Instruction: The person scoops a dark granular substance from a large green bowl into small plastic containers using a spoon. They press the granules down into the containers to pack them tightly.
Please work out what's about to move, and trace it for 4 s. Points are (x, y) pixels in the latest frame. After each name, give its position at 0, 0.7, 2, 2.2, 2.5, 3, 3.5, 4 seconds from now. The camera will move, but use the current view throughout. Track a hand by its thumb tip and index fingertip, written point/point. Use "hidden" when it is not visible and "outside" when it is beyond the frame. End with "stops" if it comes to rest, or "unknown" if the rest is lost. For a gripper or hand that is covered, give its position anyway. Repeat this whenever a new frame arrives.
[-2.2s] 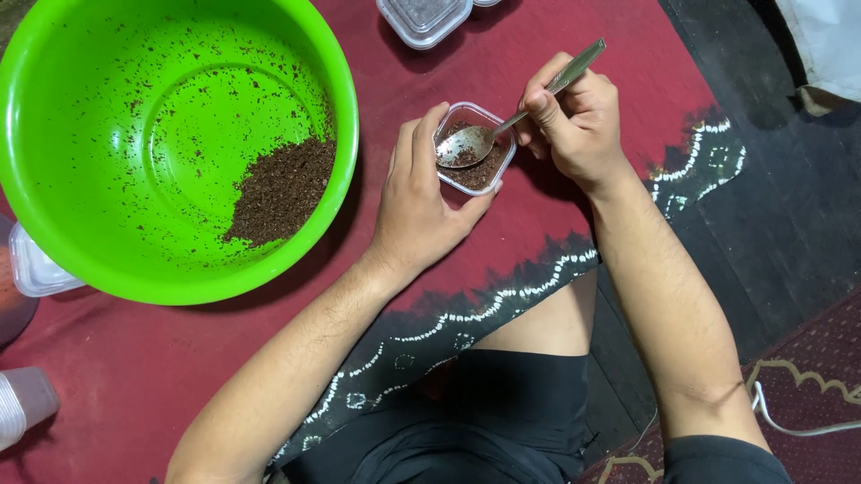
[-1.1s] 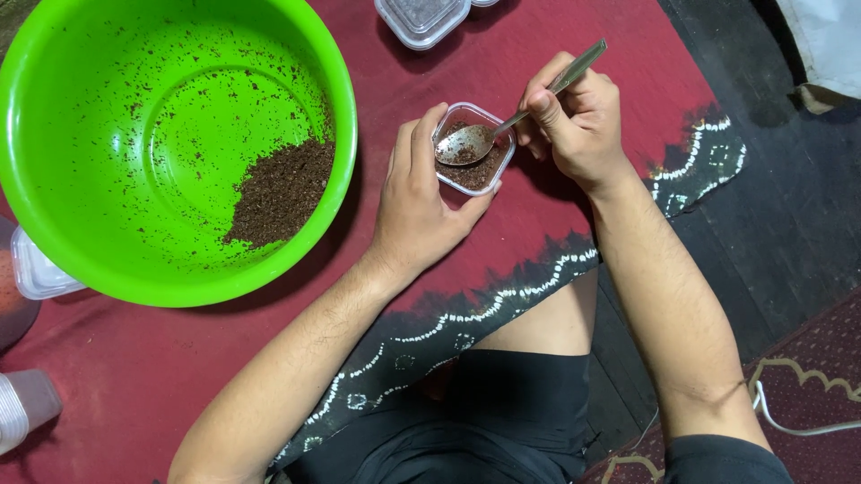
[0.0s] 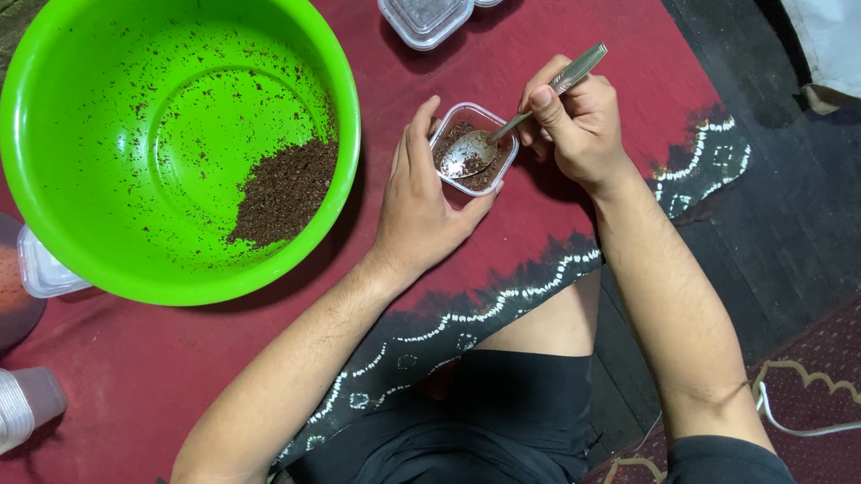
small clear square container of granules: (474, 149) (476, 155) (483, 166) (483, 166) (484, 168) (482, 165) stops
left hand: (496, 182)/(434, 103) (478, 194)/(445, 105) (510, 195)/(458, 108) (508, 197)/(458, 110) (505, 201)/(463, 110) (506, 201)/(455, 108) (513, 197)/(448, 106) (495, 198)/(449, 109)

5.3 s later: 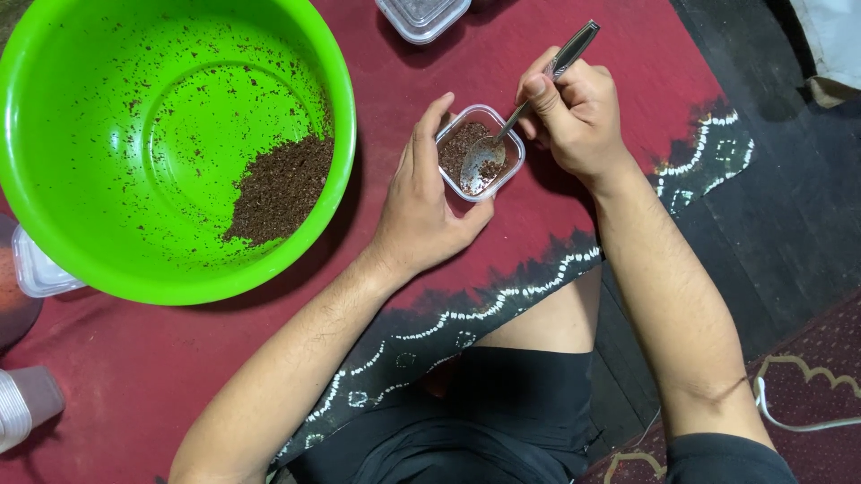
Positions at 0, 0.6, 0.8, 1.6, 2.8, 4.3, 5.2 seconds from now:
left hand: (482, 195)/(448, 101) (485, 191)/(447, 101) (488, 189)/(447, 101) (491, 188)/(446, 101) (491, 188)/(446, 101) (494, 196)/(468, 107) (509, 199)/(457, 104)

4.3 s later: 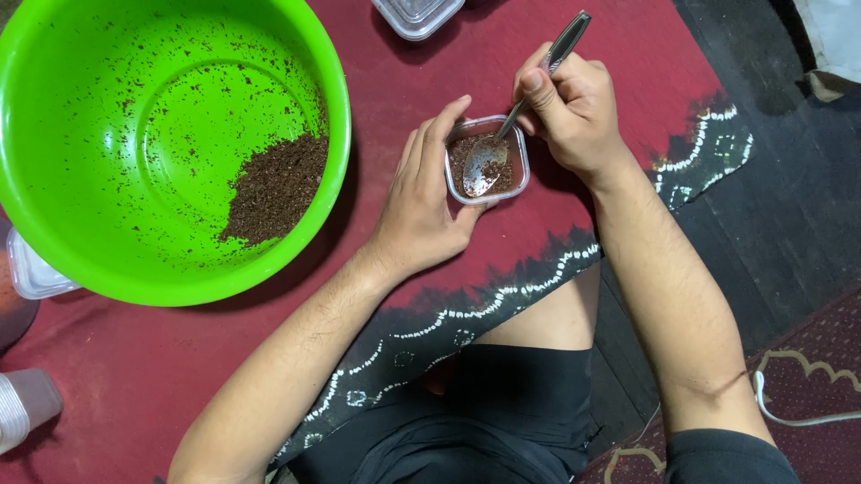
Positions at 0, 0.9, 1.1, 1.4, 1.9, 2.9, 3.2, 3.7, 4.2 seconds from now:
metal spoon: (518, 106) (520, 105) (520, 103) (521, 103) (519, 104) (527, 98) (524, 105) (530, 101) (535, 98)
left hand: (492, 192)/(464, 103) (506, 195)/(454, 99) (497, 203)/(458, 101) (491, 203)/(459, 101) (506, 203)/(456, 99) (487, 207)/(467, 105) (484, 207)/(467, 106) (486, 211)/(466, 104) (497, 205)/(460, 110)
right hand: (526, 71)/(521, 104) (528, 67)/(524, 98) (529, 68)/(523, 97) (527, 68)/(523, 96) (528, 69)/(523, 99) (544, 60)/(531, 91) (533, 70)/(527, 100) (540, 66)/(533, 103) (556, 47)/(539, 83)

